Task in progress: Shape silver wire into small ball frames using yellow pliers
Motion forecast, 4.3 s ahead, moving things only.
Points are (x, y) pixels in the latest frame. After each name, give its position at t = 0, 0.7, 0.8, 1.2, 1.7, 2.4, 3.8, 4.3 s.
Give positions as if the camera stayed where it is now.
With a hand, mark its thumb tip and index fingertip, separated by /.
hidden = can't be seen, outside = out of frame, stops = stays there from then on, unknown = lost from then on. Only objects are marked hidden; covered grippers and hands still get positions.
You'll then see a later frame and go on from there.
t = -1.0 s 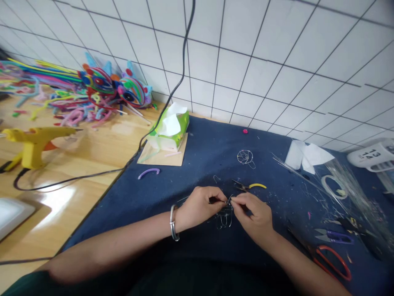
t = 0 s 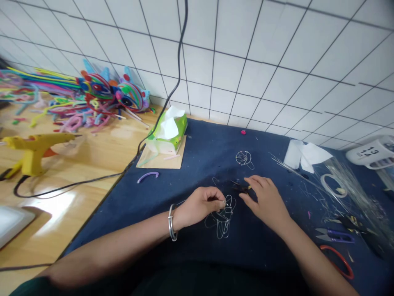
yellow-handled pliers: (246, 187) (248, 195) (245, 199) (246, 200) (244, 202) (242, 202) stops
right hand: (243, 195)/(244, 180) (246, 198)/(245, 189) (244, 202)/(242, 194) (246, 202)/(243, 195) (247, 204)/(244, 197) (246, 206)/(242, 199) stops

